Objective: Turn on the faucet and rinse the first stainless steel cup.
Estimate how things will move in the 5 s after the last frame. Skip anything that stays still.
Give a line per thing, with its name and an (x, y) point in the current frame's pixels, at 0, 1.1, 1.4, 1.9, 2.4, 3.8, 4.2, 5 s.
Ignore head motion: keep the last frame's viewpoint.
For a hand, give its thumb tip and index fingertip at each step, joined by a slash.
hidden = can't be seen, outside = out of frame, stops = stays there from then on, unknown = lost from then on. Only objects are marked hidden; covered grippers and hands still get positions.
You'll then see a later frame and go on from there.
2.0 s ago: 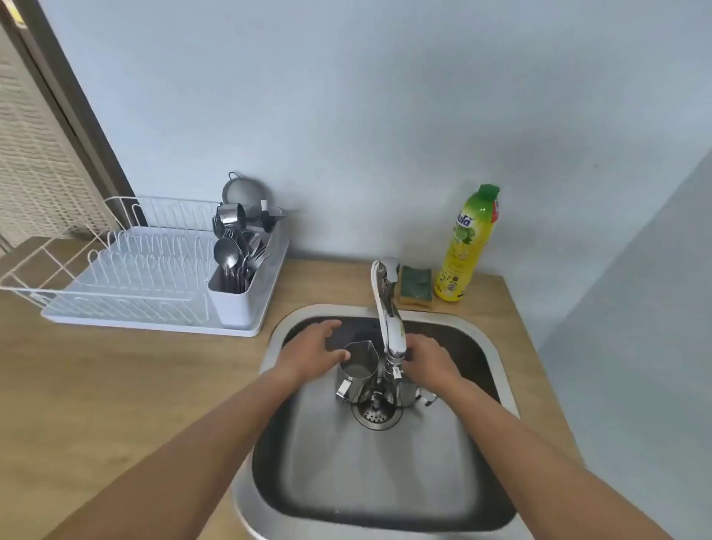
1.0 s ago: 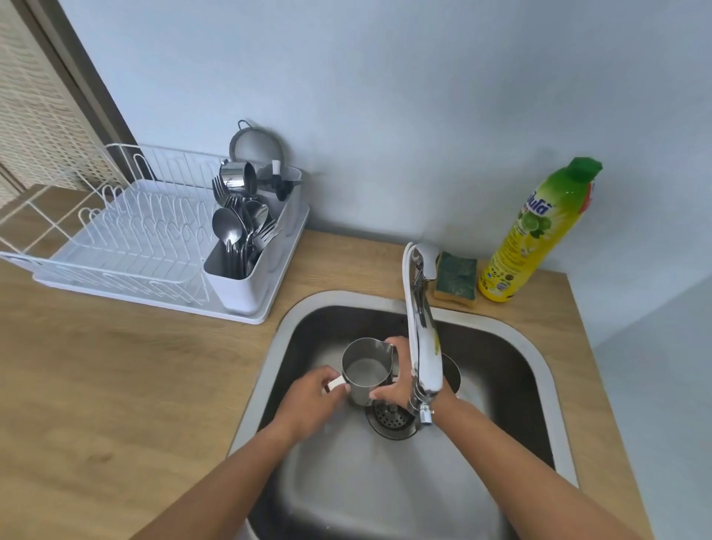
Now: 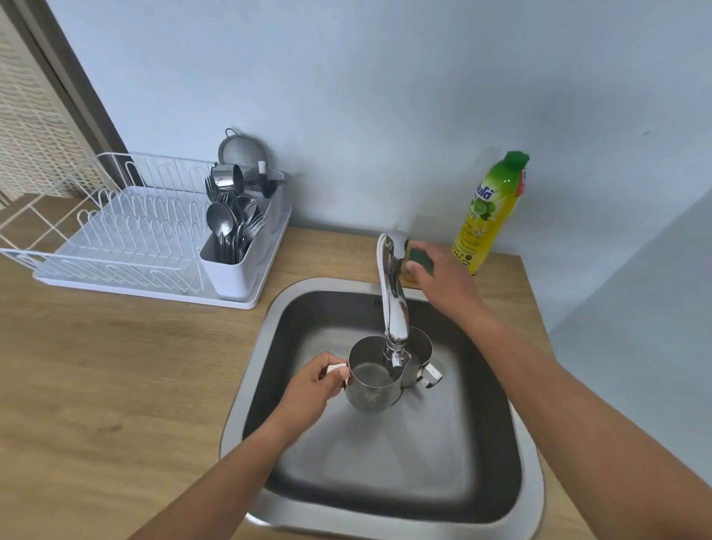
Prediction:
stainless steel cup with handle: (374, 373) (378, 369) (377, 372) (373, 385) (374, 389) (387, 394) (383, 392) (383, 401)
left hand: (347, 369)/(350, 378) (351, 366)/(356, 369) (349, 368)/(355, 374) (342, 377)/(345, 387) (347, 385)/(349, 392) (359, 379)/(358, 391) stops
right hand: (410, 262)/(412, 243) (392, 249)/(392, 232) (392, 248)/(391, 231) (433, 324)/(429, 311) (372, 421)/(388, 379) (394, 396)/(398, 373) (390, 399)/(394, 375) (391, 400)/(394, 381)

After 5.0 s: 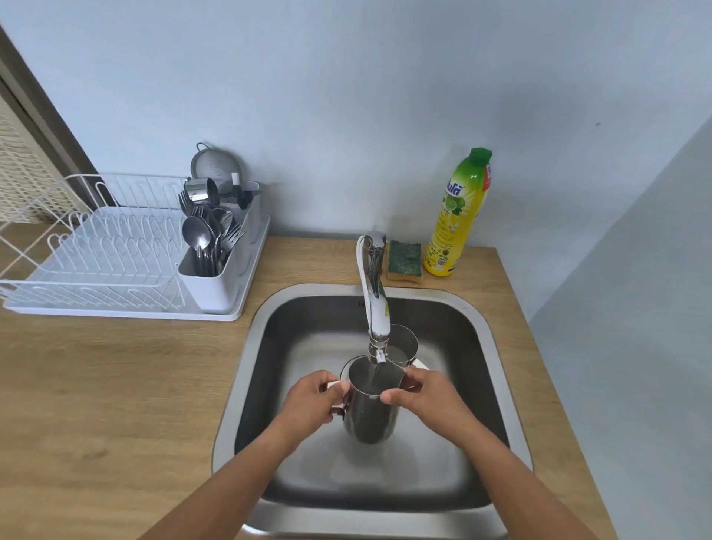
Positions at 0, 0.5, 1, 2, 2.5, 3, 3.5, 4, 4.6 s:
stainless steel cup with handle: (372, 399) (376, 401) (372, 396) (373, 426) (379, 425) (394, 406) (395, 369) (368, 365) (383, 413)
left hand: (345, 382)/(343, 393) (348, 385)/(347, 395) (345, 381)/(344, 391) (340, 396)/(338, 415) (345, 395)/(344, 416) (361, 391)/(364, 402) (364, 380)/(365, 384) (339, 369)/(339, 373) (346, 392)/(347, 406)
right hand: (379, 397)/(382, 379) (387, 392)/(385, 375) (384, 390)/(386, 371) (374, 387)/(385, 406) (376, 375)/(390, 402) (375, 403)/(405, 361) (383, 401)/(411, 342) (361, 404)/(383, 352) (372, 413)/(392, 370)

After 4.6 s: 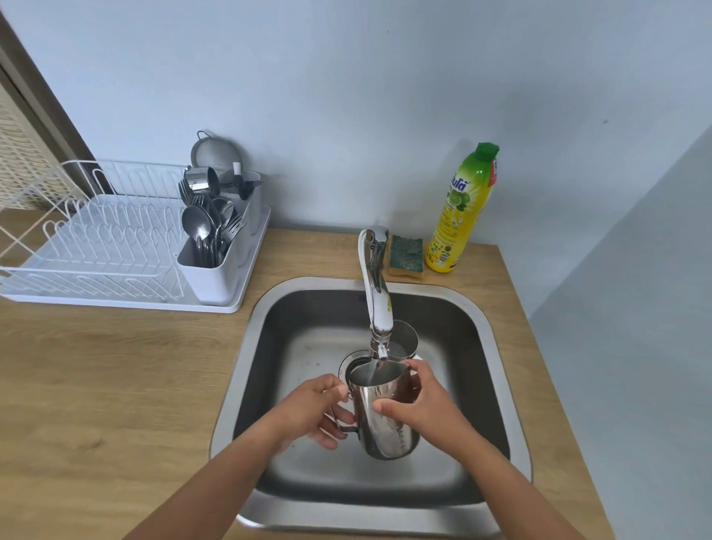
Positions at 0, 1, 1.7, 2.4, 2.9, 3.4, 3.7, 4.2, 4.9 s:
stainless steel cup with handle: (383, 409) (367, 353) (387, 402) (382, 359) (362, 391) (353, 394) (363, 402) (364, 397) (372, 396)
left hand: (346, 386)/(347, 401) (336, 357)/(339, 361) (347, 386)/(352, 397) (349, 368)/(347, 371) (324, 367)/(329, 378) (319, 378)/(323, 389) (324, 375)/(329, 388) (321, 375)/(329, 395) (332, 369)/(340, 382)
right hand: (372, 409)/(392, 365) (365, 392)/(384, 336) (377, 405)/(390, 358) (384, 393)/(391, 337) (365, 392)/(373, 354) (356, 402)/(366, 360) (362, 392)/(372, 368) (363, 355)/(374, 379) (363, 373)/(378, 349)

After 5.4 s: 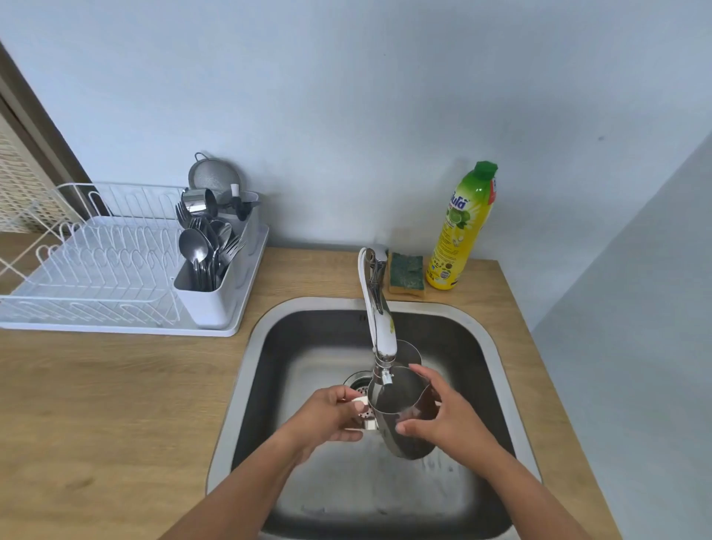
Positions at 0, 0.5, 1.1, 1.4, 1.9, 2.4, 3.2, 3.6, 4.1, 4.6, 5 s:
stainless steel cup with handle: (402, 410) (378, 388) (355, 420) (382, 432) (405, 404) (387, 386) (382, 425) (392, 425) (389, 413) (397, 413) (382, 410)
left hand: (363, 405)/(364, 404) (341, 397)/(343, 395) (322, 395)/(324, 399) (337, 406)/(343, 417) (363, 398)/(367, 401) (347, 389)/(348, 390) (348, 404)/(348, 413) (356, 407)/(359, 416) (354, 399)/(356, 408) (360, 398)/(360, 406) (348, 396)/(350, 405)
right hand: (395, 431)/(405, 368) (382, 422)/(386, 361) (357, 432)/(368, 383) (374, 425)/(384, 384) (400, 424)/(407, 362) (391, 421)/(393, 357) (391, 431)/(386, 380) (400, 427)/(397, 377) (398, 424)/(396, 372) (404, 417)/(404, 370) (395, 420)/(393, 372)

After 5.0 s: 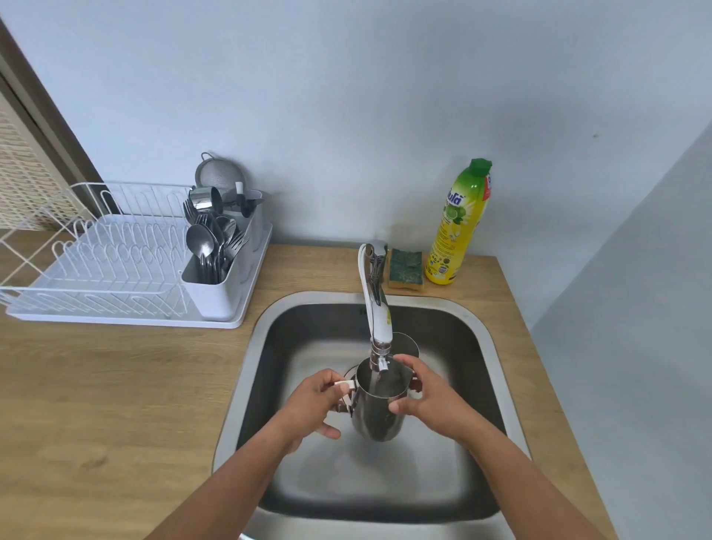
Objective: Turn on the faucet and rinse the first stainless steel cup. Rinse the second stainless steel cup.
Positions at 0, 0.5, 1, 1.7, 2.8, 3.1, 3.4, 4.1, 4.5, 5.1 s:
stainless steel cup with handle: (379, 397) (369, 406) (363, 414) (351, 423) (315, 353) (314, 354) stops
stainless steel cup with handle: (403, 349) (403, 349) (403, 349) (403, 349) (391, 368) (366, 391) (365, 396) (383, 380) (374, 375) (359, 417)
left hand: (347, 384)/(349, 393) (333, 386)/(338, 396) (325, 387)/(330, 401) (327, 397)/(325, 412) (299, 372)/(297, 376) (297, 373)/(293, 371) (312, 402)/(286, 389) (379, 405)/(374, 356) (363, 399)/(358, 344) (363, 440)/(340, 394)
right hand: (392, 407)/(390, 362) (377, 404)/(379, 368) (368, 389)/(373, 394) (370, 377)/(375, 406) (406, 393)/(405, 407) (396, 409)/(394, 419) (396, 419)/(393, 429) (420, 409)/(408, 409) (402, 400)/(392, 403) (401, 408)/(393, 417)

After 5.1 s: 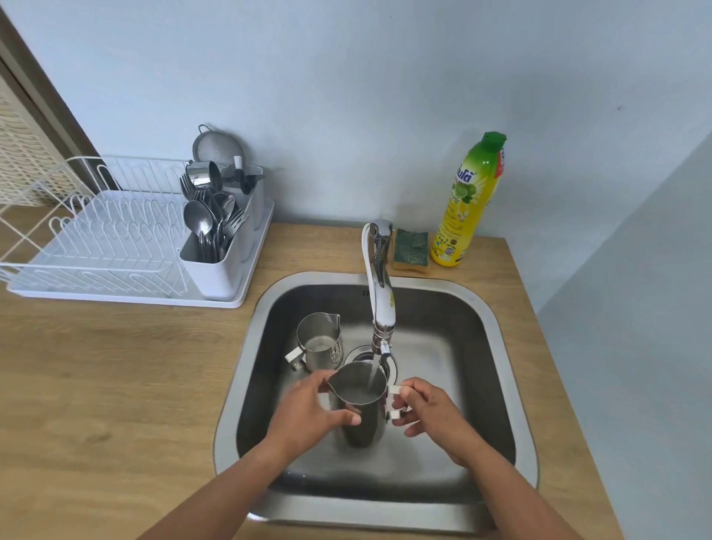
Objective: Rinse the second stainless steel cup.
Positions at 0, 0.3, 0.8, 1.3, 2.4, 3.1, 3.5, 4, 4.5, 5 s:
stainless steel cup with handle: (359, 402) (394, 398) (377, 384) (379, 382) (368, 418) (387, 421) (386, 378) (365, 345) (354, 388) (400, 391)
left hand: (363, 422)/(341, 376) (389, 431)/(367, 386) (379, 405)/(358, 354) (375, 403)/(359, 357) (360, 372)/(361, 404) (375, 417)/(361, 401) (382, 408)/(365, 363) (371, 371)/(347, 324) (363, 397)/(334, 352) (399, 410)/(373, 368)
right hand: (403, 390)/(394, 400) (429, 386)/(425, 399) (424, 374)/(413, 381) (423, 379)/(413, 387) (408, 382)/(407, 405) (410, 378)/(415, 392) (418, 371)/(421, 384) (407, 353)/(403, 362) (399, 372)/(395, 385) (432, 370)/(432, 378)

